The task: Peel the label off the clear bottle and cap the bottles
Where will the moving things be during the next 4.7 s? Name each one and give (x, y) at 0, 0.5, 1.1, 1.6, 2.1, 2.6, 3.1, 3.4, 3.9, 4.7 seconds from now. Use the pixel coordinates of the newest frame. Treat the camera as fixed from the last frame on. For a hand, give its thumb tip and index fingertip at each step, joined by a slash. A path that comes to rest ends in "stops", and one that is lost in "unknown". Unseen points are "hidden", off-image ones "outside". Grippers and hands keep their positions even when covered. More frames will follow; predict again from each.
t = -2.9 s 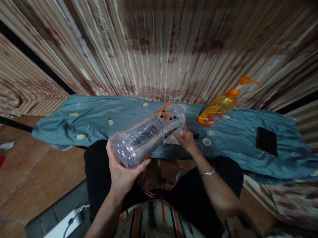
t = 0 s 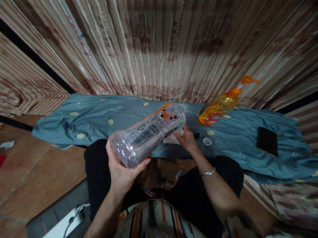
left hand: (149, 158)/(117, 135) (149, 158)/(116, 135) (149, 158)/(118, 135) (149, 157)/(117, 135) (147, 154)/(118, 134) (145, 153)/(115, 132) (144, 152)/(116, 130) (144, 152)/(115, 129) (145, 152)/(113, 128) (145, 153)/(116, 130)
right hand: (172, 130)/(175, 125) (172, 130)/(176, 124) (170, 132)/(176, 123) (169, 132)/(180, 118) (171, 130)/(175, 121) stops

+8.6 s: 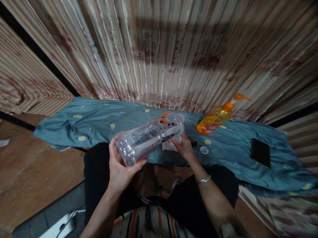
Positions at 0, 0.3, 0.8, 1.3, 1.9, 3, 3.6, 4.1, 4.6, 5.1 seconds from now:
right hand: (170, 137)/(175, 131) (170, 137)/(175, 131) (171, 137)/(175, 131) (170, 138)/(175, 131) (171, 137)/(175, 131) (171, 137)/(175, 131) (171, 137)/(175, 132) (171, 138)/(175, 132) (169, 138)/(179, 127) (169, 139)/(177, 129)

